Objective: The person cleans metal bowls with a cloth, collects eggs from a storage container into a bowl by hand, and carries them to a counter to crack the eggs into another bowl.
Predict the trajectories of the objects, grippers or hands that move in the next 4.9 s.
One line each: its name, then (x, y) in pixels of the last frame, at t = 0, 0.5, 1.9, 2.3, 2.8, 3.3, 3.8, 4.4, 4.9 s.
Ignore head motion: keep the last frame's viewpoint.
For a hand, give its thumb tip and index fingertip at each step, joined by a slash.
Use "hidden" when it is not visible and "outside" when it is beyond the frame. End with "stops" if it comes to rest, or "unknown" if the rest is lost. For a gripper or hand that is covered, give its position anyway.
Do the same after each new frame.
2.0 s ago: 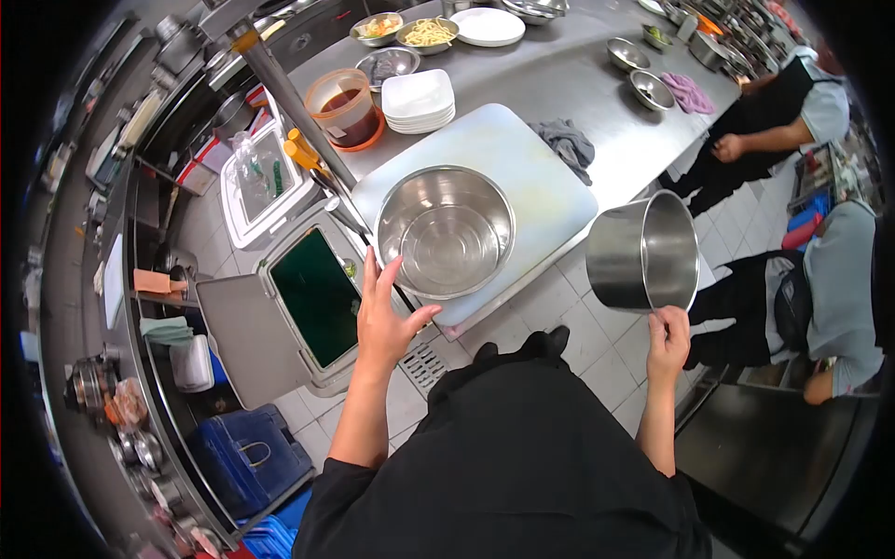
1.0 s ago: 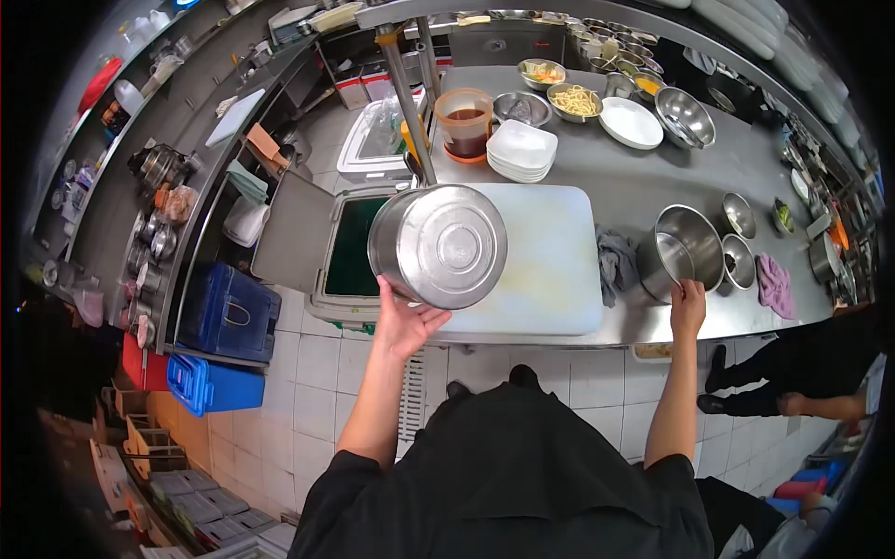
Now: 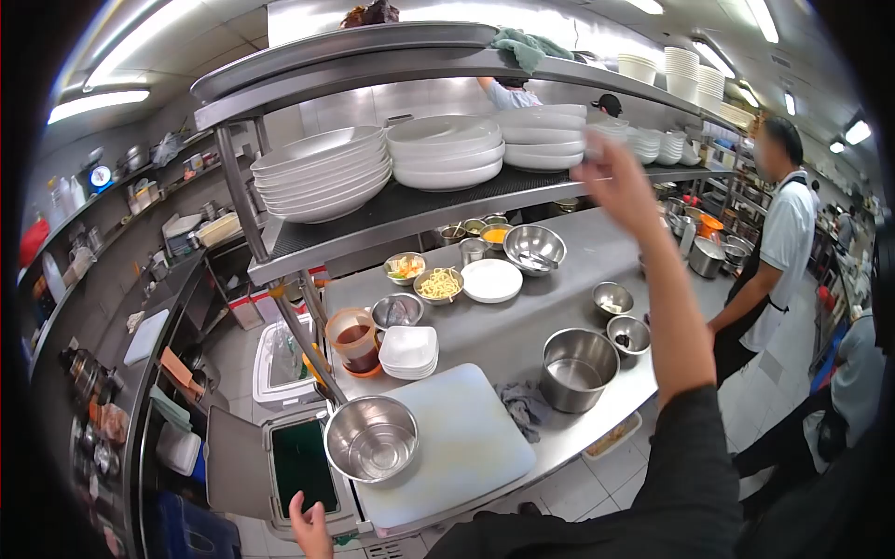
smaller steel pot: (372, 439) (372, 439) (388, 447) (380, 439) (381, 432) (489, 330) (498, 327) stops
green cloth: (529, 49) (512, 46) (358, 435) (389, 459) (381, 445) (555, 334) (562, 361) (572, 365) (564, 381)
left hand: (318, 503)/(301, 492) (358, 533)/(348, 530) (341, 454)/(334, 447) (340, 451)/(332, 441) (343, 449)/(332, 434) (456, 336)/(447, 326) (511, 330)/(500, 333) (549, 344)/(544, 340) (551, 344)/(545, 340)
right hand: (574, 173)/(586, 139) (496, 46)/(507, 36) (357, 445)/(354, 449) (394, 471)/(394, 466) (386, 425)/(374, 422) (581, 333)/(577, 307) (565, 387)/(572, 362) (577, 366)/(570, 364) (568, 397)/(558, 384)

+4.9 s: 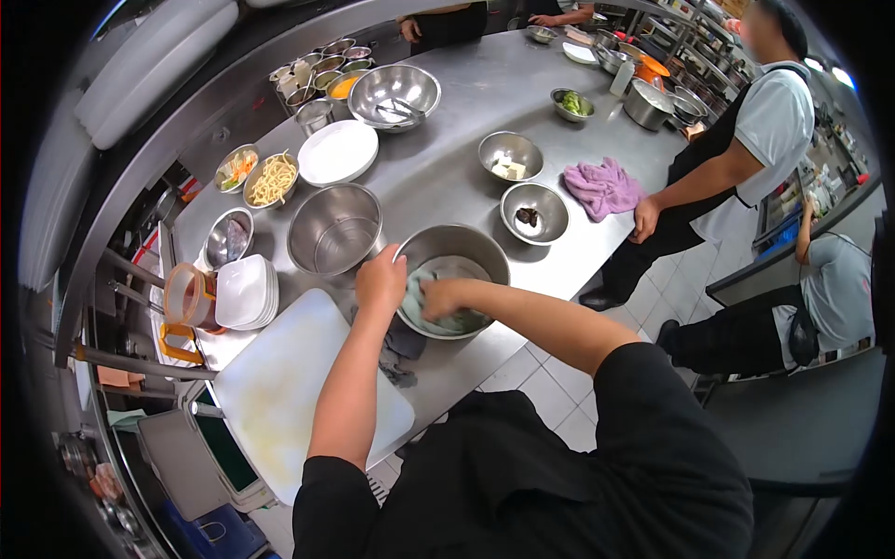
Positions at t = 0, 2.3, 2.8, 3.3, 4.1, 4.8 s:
steel bowl of dark pieces: (534, 214) (534, 214) (534, 214) (534, 214) (534, 214) (540, 187)
right hand: (442, 330)/(432, 302) outside unknown

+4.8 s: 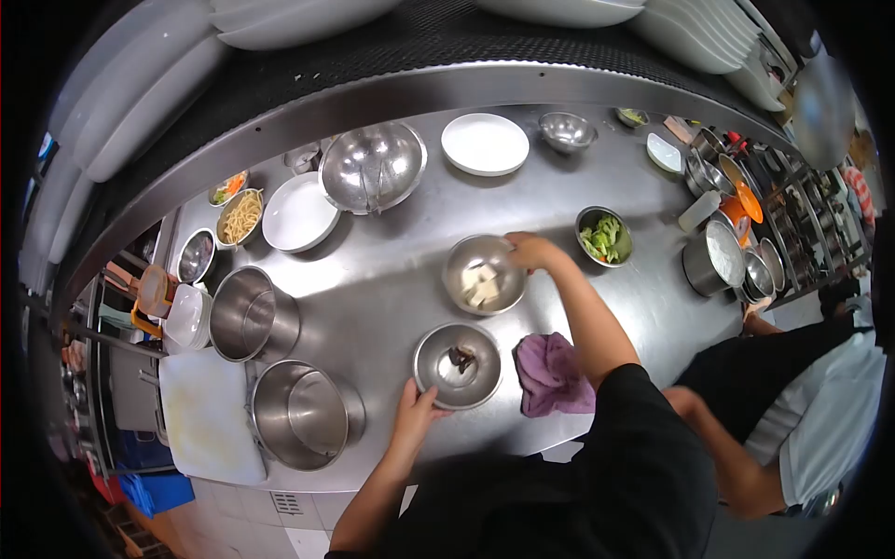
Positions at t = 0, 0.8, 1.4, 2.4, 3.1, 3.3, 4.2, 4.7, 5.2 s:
larger steel pot: (306, 415) (306, 415) (306, 415) (306, 415) (306, 415) (306, 415) (306, 415) (303, 415) (235, 439)
large white oval plate: hidden hidden hidden (266, 414) (504, 306) (497, 298) (481, 299) stops
steel bowl of tofu: (484, 275) (570, 224) stops
steel bowl of dark pieces: (457, 366) (499, 308) (499, 308) (547, 290) (611, 305) stops
right hand: (507, 259)/(505, 249) (468, 350)/(452, 300) (456, 463)/(461, 434) (578, 299)/(581, 287) (648, 302)/(648, 303) (649, 293)/(654, 288) (328, 428)/(322, 409) (332, 394)/(340, 369) (238, 403)/(243, 387)

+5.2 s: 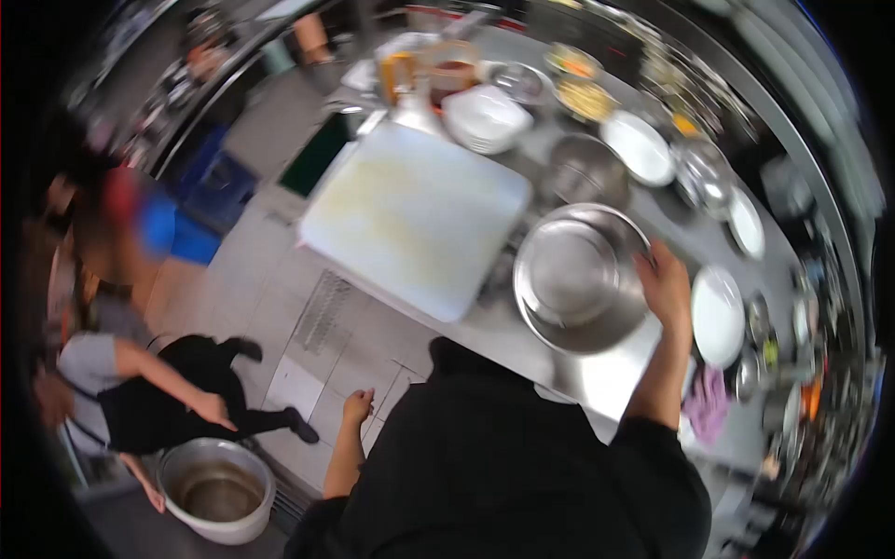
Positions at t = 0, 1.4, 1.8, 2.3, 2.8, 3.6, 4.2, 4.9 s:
larger steel pot: (583, 278) (158, 288) (118, 320) (128, 358) (125, 373) (128, 364) (80, 348) (64, 354)
left hand: (374, 389)/(372, 401) (146, 310)/(151, 319) (121, 341)/(124, 343) (130, 370)/(133, 369) (127, 377)/(129, 376) (129, 362)/(130, 361) (78, 355)/(80, 357) (55, 343)/(57, 346)
right hand: (637, 257)/(645, 248) (167, 266)/(172, 263) (114, 292)/(117, 290) (90, 318)/(94, 317) (58, 353)/(54, 355) (58, 363)/(58, 365) (77, 331)/(79, 333) (71, 322)/(72, 323)

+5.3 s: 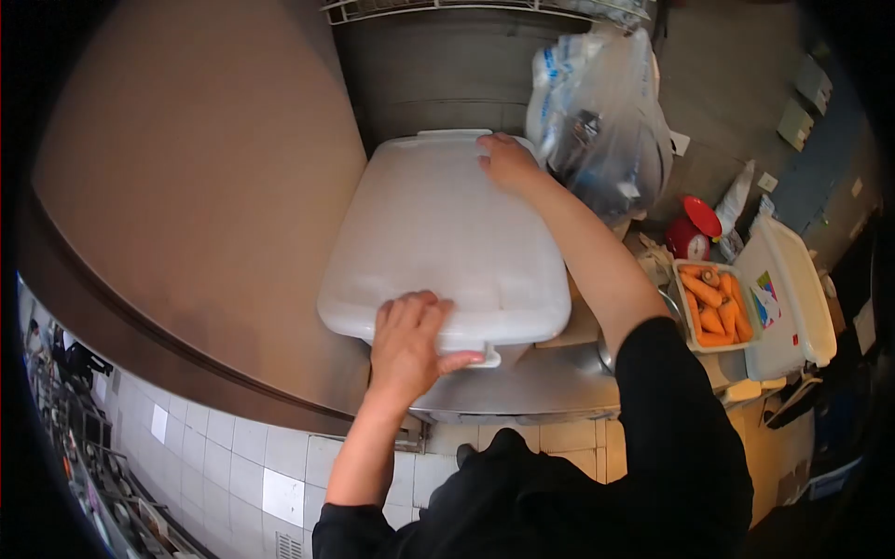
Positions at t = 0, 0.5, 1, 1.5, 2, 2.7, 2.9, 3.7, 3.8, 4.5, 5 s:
translucent plastic lid: (445, 238) (438, 248) (443, 246) (456, 189) (492, 233) (715, 291) (769, 301) (801, 283) stops
left hand: (475, 357)/(447, 306) (461, 360)/(448, 308) (457, 352)/(442, 297) (400, 234)/(444, 191) (499, 406)/(504, 362) (702, 376)/(680, 337) (785, 324)/(779, 309) (789, 370)/(779, 377) (765, 422)/(756, 421) (590, 389)/(594, 380) (469, 307)/(460, 294)
right hand: (482, 159)/(482, 142) (455, 143)/(474, 136) (458, 147)/(472, 136) (583, 153)/(575, 164) (616, 275)/(609, 209) (808, 401)/(809, 355) (834, 391)/(833, 377) (828, 344)/(834, 347) (831, 351)/(834, 351) (640, 299)/(637, 279) (506, 315)/(472, 290)

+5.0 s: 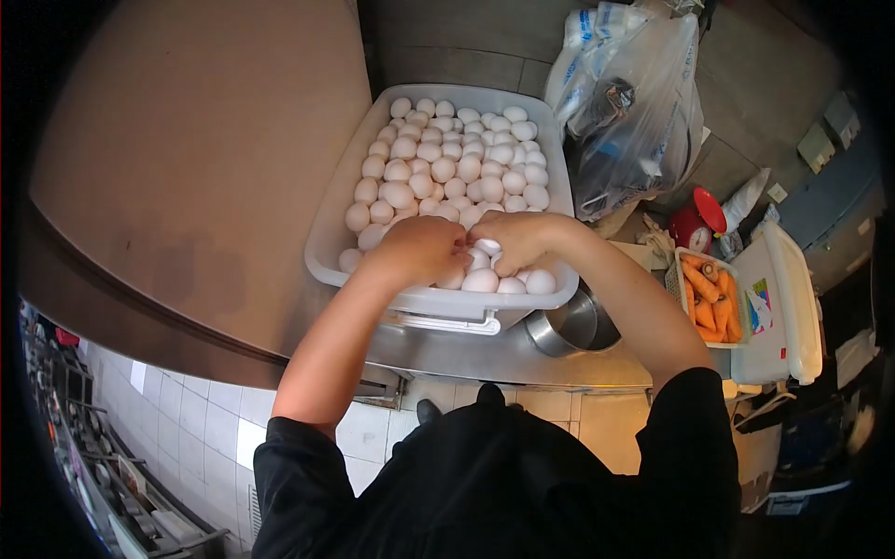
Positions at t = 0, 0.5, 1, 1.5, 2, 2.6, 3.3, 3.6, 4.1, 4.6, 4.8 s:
pair of white eggs: (485, 249) (519, 215) (599, 279) hidden hidden (578, 329) (578, 329) (578, 329) (578, 329) hidden hidden
pair of white eggs: hidden (488, 259) (504, 189) hidden hidden (561, 334) (561, 334) (561, 334) (561, 334) hidden hidden
pair of white eggs: hidden hidden hidden hidden hidden (493, 180) (509, 143) (573, 186) (581, 299) (583, 308) (584, 311)
pair of white eggs: hidden hidden hidden hidden hidden hidden hidden (414, 189) (448, 158) (601, 340) (574, 325)
left hand: (470, 261)/(461, 246) (493, 270)/(468, 260) (493, 202)/(494, 179) (578, 328)/(574, 309) (588, 341)/(588, 327) (441, 199)/(420, 168) (428, 191)/(415, 160) (427, 198)/(413, 165) (487, 157)/(465, 131) (618, 349)/(611, 322) (590, 335)/(580, 309)
right hand: (508, 275)/(473, 244) (525, 227)/(497, 193) (606, 287)/(590, 255) (581, 328)/(569, 304) (597, 305)/(589, 288) (508, 200)/(490, 175) (507, 152)/(511, 118) (572, 193)/(576, 156) (579, 307)/(578, 280) (575, 314)/(561, 302) (575, 311)/(560, 301)

